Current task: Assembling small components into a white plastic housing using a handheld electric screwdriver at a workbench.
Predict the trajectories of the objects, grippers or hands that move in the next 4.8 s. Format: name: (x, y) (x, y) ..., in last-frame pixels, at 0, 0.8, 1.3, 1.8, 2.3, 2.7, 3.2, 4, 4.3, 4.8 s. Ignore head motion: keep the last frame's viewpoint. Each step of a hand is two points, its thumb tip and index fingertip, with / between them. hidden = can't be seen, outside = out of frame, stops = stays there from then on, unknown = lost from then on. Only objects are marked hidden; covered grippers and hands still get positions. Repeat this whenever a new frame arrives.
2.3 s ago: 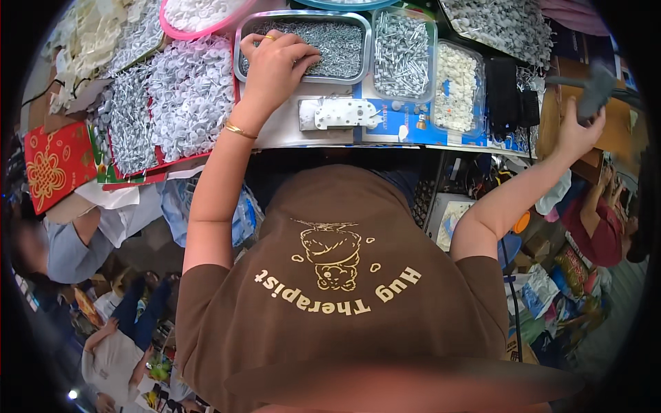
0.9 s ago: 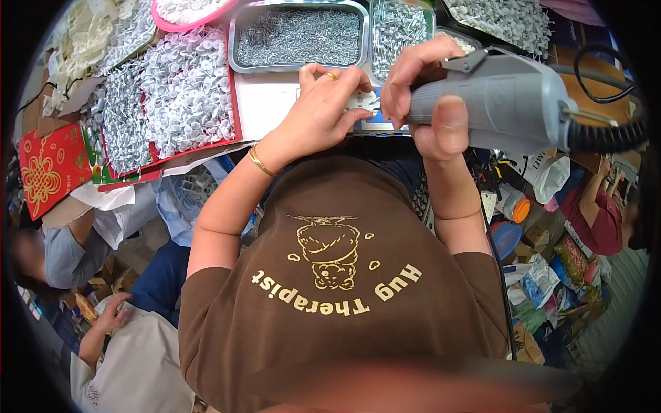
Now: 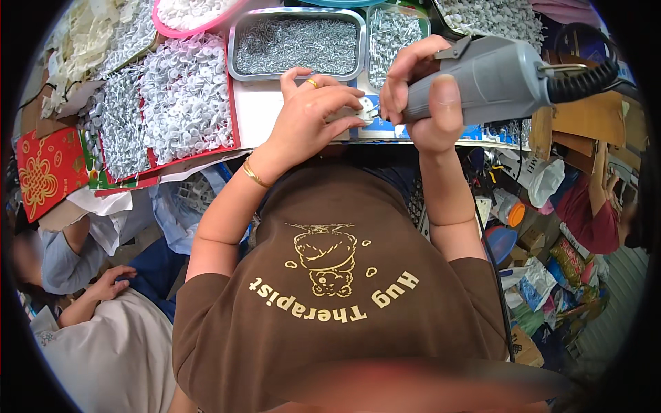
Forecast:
gray electric screwdriver: (475, 85) (490, 74) (486, 102) (513, 118) (473, 99) (459, 89) (522, 128) (504, 101) (498, 114) (482, 111)
left hand: (359, 126)/(355, 110) (364, 129)/(361, 121) (371, 143)/(372, 135) (375, 131)/(381, 113) (363, 119)/(365, 99) (363, 122)/(370, 99) (377, 130)/(378, 116) (363, 118)/(358, 113) (370, 130)/(365, 119) (365, 119)/(363, 96)
right hand: (445, 81)/(394, 66) (454, 72)/(395, 60) (469, 94)/(419, 84) (520, 116)/(448, 64) (389, 82)/(389, 74) (432, 75)/(420, 70) (546, 159)/(505, 119) (531, 118)/(500, 108) (490, 91)/(423, 64) (448, 118)/(393, 76)

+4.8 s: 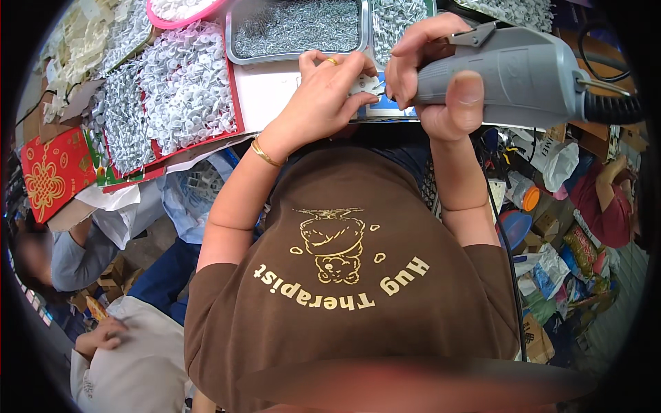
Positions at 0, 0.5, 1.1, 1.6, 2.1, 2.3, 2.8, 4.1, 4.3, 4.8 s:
gray electric screwdriver: (496, 78) (485, 85) (459, 33) (414, 26) (361, 46) (359, 69) (427, 62) (542, 41) (547, 54) (555, 66)
assembled white plastic housing: (362, 88) (363, 88) (355, 87) (344, 88) (328, 94) (331, 91) (338, 86) (193, 192) hidden hidden
left hand: (372, 96)/(369, 72) (373, 97)/(368, 72) (354, 102)/(352, 72) (337, 105)/(320, 83) (338, 102)/(323, 79) (334, 105)/(322, 84) (340, 102)/(328, 78) (177, 193)/(173, 181) (184, 178)/(179, 173) (387, 191)/(408, 159)
right hand: (459, 83)/(396, 45) (451, 94)/(400, 62) (431, 37)/(379, 25) (375, 26)/(333, 20) (294, 68)/(294, 46) (291, 115)/(300, 85) (373, 84)/(344, 65) (544, 63)/(559, 60) (546, 67)/(561, 61) (584, 122)/(562, 110)

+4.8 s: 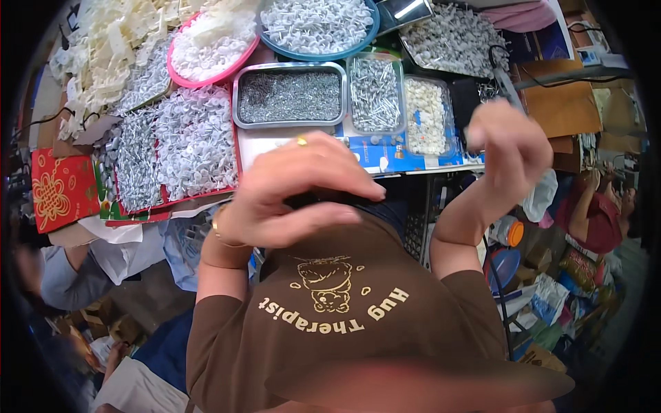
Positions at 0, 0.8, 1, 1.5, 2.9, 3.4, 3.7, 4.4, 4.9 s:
white plastic housing base: hidden hidden hidden hidden hidden (122, 69) (224, 101) (328, 152) (336, 151)
left hand: (355, 219)/(366, 194) (339, 231)/(342, 223) (350, 236)/(355, 229) (309, 156)/(307, 150) (141, 60)/(134, 54) (127, 81)/(121, 84) (207, 118)/(208, 112) (311, 168)/(314, 156) (327, 164)/(326, 145)

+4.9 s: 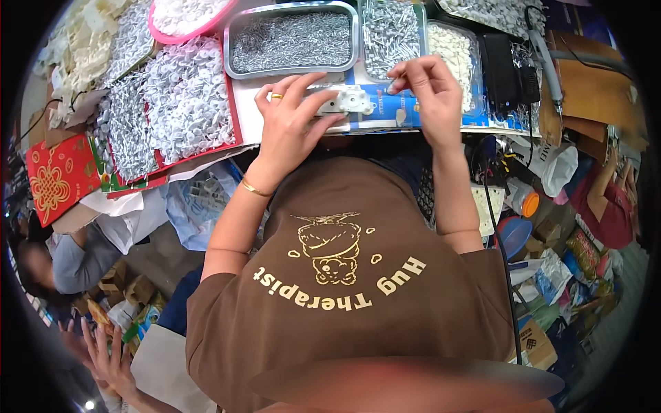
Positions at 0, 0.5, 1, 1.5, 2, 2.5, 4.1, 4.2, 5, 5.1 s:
white plastic housing base: (346, 100) (341, 98) (344, 99) (342, 97) (344, 100) (337, 102) (337, 102) (337, 102) (335, 102) (320, 101)
thin metal pin: (391, 83) (362, 89) (361, 96) hidden hidden hidden hidden hidden hidden hidden
left hand: (335, 114)/(334, 93) (330, 113)/(327, 99) (333, 115)/(330, 101) (337, 112)/(329, 106) (342, 116)/(334, 103) (177, 88)/(173, 88) (171, 85)/(168, 84) (214, 77)/(211, 72) (331, 105)/(328, 96) (267, 52)/(264, 42)
right hand: (413, 66)/(405, 72) (387, 69)/(382, 77) (371, 88)/(372, 92) (347, 134)/(354, 124) (380, 50)/(387, 46) (405, 60)/(392, 54) outside outside (376, 57)/(377, 51) (370, 68)/(372, 61)

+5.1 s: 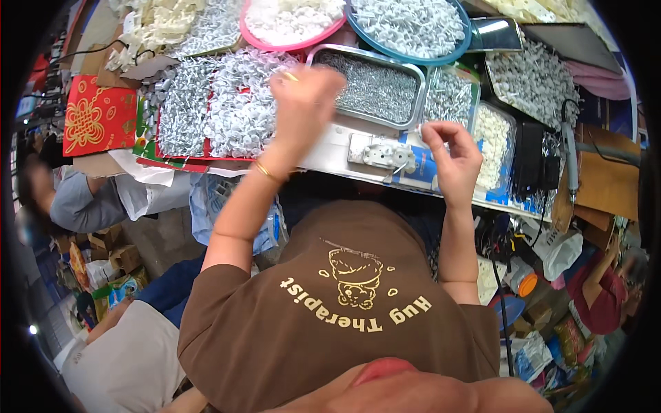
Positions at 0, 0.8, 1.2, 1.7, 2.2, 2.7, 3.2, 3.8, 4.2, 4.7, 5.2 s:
small white gear with shaft: hidden hidden hidden hidden hidden hidden hidden (373, 110) (373, 130) (373, 152) hidden
left hand: (341, 91)/(341, 81) (359, 110)/(369, 108) (356, 114)/(363, 115) (375, 146)/(374, 142) (388, 156)/(380, 149) (227, 24)/(219, 23) (219, 28)/(212, 29) (368, 112)/(365, 104) (369, 166)/(372, 165) (370, 157)/(364, 152) (173, 110)/(164, 109)
right hand: (424, 133)/(427, 128) (392, 112)/(392, 111) (387, 119)/(391, 115) (379, 70)/(390, 71) (389, 87)/(401, 89) (402, 110)/(405, 106) (410, 116)/(413, 114) (390, 110)/(395, 102) (390, 150)/(385, 138) (381, 154)/(385, 144) (510, 73)/(512, 71)

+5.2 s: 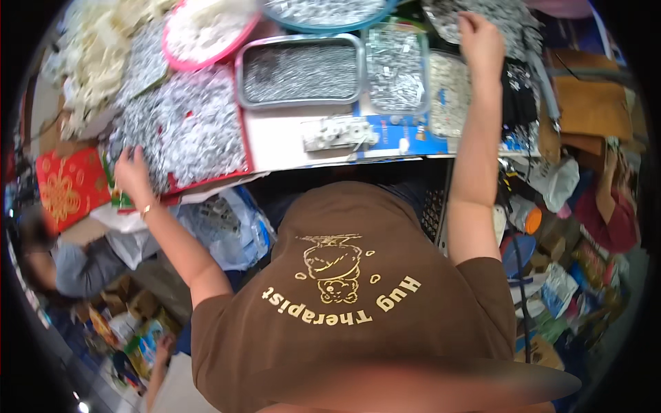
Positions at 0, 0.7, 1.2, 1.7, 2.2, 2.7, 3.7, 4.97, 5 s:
white plastic housing cover: hidden hidden hidden hidden hidden hidden (432, 66) (363, 122) (353, 127)
left hand: (136, 149)/(128, 151) (151, 129)/(144, 130) (198, 123)/(195, 113) (314, 139)/(317, 133) (329, 151)/(320, 140) (210, 115)/(201, 110) (347, 145)/(347, 121) (325, 145)/(321, 131) (325, 145)/(321, 133)
right hand: (459, 16)/(462, 14) (454, 38)/(454, 27) (363, 145)/(364, 139) (346, 138)/(348, 126) (350, 104)/(352, 92) outside (425, 90)/(420, 60) (369, 135)/(376, 110) (360, 140)/(366, 114)

